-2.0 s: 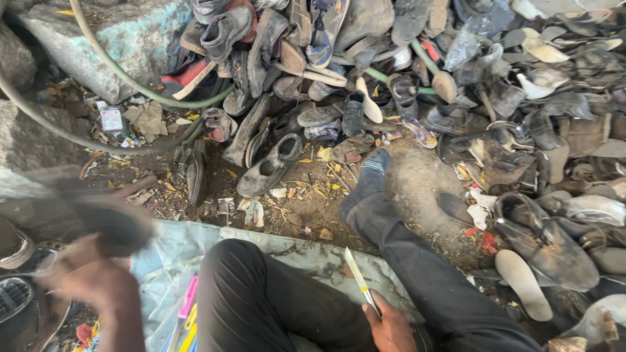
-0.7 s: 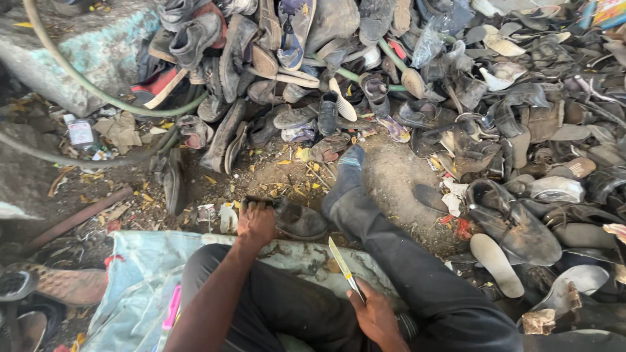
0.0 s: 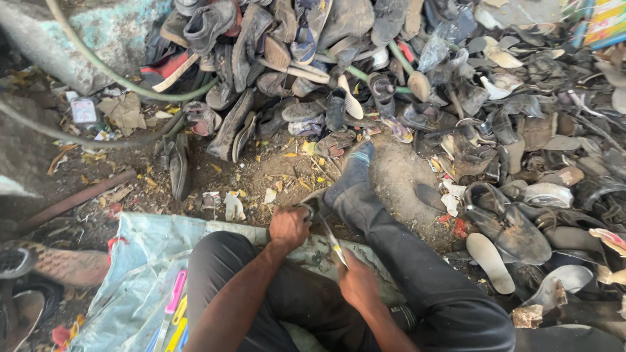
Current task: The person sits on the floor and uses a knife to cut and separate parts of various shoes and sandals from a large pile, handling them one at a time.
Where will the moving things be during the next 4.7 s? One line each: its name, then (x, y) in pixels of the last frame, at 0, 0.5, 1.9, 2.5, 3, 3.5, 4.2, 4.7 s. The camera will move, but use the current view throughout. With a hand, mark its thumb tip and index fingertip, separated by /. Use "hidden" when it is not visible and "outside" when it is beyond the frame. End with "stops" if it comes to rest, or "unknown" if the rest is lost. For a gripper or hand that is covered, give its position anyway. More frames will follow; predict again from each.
knife with yellow and white handle: (336, 246) (326, 231) (314, 236) (303, 268) (317, 251) (322, 267) (323, 255) (316, 257)
dusty black slip-on shoe: (311, 208) (312, 208) (310, 210) (313, 211) (317, 210) (318, 214) (322, 217) (319, 222)
left hand: (310, 224)/(306, 216) (308, 225)/(305, 214) (307, 219)/(301, 216) (310, 217)/(305, 211) (316, 231)/(308, 223) (322, 226)/(312, 224) (324, 228)/(323, 223) (312, 224)/(302, 227)
right hand: (339, 265)/(342, 248) (333, 261)/(333, 231) (313, 246)/(312, 246) (303, 284)/(304, 274) (319, 261)/(316, 261) (316, 280)/(319, 271) (319, 262)/(321, 257) (309, 270)/(317, 260)

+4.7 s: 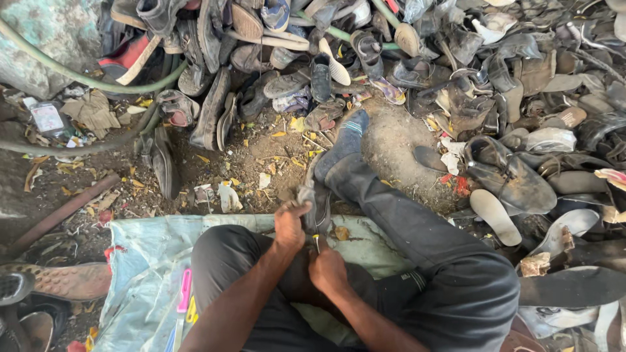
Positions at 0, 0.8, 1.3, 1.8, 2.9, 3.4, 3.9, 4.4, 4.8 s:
knife with yellow and white handle: (316, 238) (326, 241) (335, 238) (339, 230) (332, 236) (323, 252) (330, 247) (348, 234) (331, 220)
dusty black slip-on shoe: (315, 202) (310, 200) (317, 208) (343, 184) (329, 195) (326, 197) (330, 199) (294, 197) (285, 196)
pale grey insole: hidden hidden hidden (332, 138) (481, 238) stops
left hand: (308, 205)/(298, 209) (295, 208)/(278, 203) (315, 199)/(315, 195) (341, 179)/(343, 164) (332, 224)/(328, 213) (335, 213)/(325, 206) (311, 224)/(325, 215) (326, 216)/(318, 210) (322, 203)/(314, 197)
right hand: (311, 252)/(317, 240) (325, 255)/(322, 254) (333, 254)/(335, 239) (334, 245)/(332, 244) (324, 250)/(323, 253) (311, 265)/(309, 262) (323, 260)/(321, 259) (351, 248)/(348, 244) (331, 235)/(331, 230)

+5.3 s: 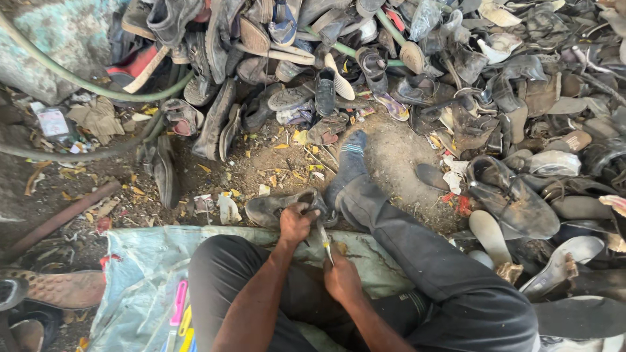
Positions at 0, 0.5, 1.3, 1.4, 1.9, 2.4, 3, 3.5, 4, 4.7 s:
knife with yellow and white handle: (326, 243) (313, 244) (316, 251) (320, 250) (329, 233) (320, 250) (314, 280) (339, 260) (331, 263) (342, 266)
dusty black slip-on shoe: (285, 208) (290, 206) (300, 209) (300, 208) (307, 208) (307, 212) (307, 208) (320, 212) (316, 214) (321, 211)
left hand: (318, 212)/(314, 210) (302, 201)/(301, 202) (283, 222)/(280, 205) (286, 230)/(282, 224) (316, 221)/(304, 225) (314, 217)/(309, 214) (290, 232)/(297, 230) (326, 236)/(323, 229) (329, 245)/(328, 238) (340, 224)/(336, 222)
right hand: (328, 259)/(329, 245) (311, 263)/(316, 251) (317, 266)/(319, 250) (318, 267)/(322, 250) (330, 242)/(328, 234) (319, 257)/(321, 257) (313, 284)/(314, 281) (336, 269)/(331, 270) (329, 265)/(330, 267) (342, 274)/(340, 270)

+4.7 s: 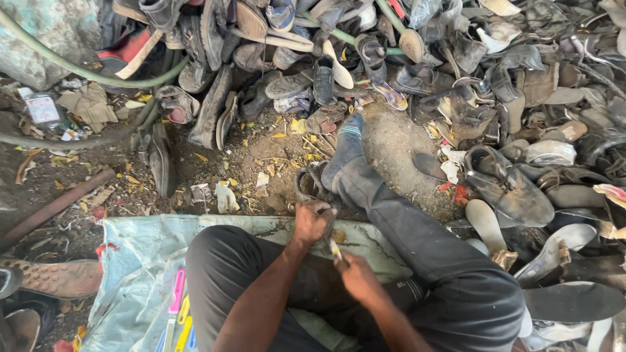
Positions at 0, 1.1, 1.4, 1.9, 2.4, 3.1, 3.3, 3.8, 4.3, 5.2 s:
knife with yellow and white handle: (335, 251) (320, 262) (314, 279) (334, 224) (322, 221) (319, 225) (312, 221) (318, 229) (310, 224) (358, 255)
dusty black slip-on shoe: (315, 198) (320, 208) (317, 209) (308, 207) (309, 202) (309, 205) (308, 205) (309, 208) (307, 210) (317, 201)
left hand: (334, 210)/(330, 208) (318, 203)/(318, 207) (298, 192)/(303, 201) (295, 214)/(291, 211) (293, 207)/(284, 203) (292, 208)/(282, 204) (290, 208)/(283, 204) (291, 212)/(280, 201) (293, 222)/(284, 222) (354, 236)/(346, 220)
right hand: (336, 259)/(334, 255) (315, 274)/(314, 271) (309, 294)/(315, 276) (337, 238)/(340, 223) (326, 234)/(325, 226) (319, 235)/(318, 233) (314, 229)/(317, 228) (329, 243)/(327, 238) (325, 235)/(315, 226) (358, 268)/(361, 251)

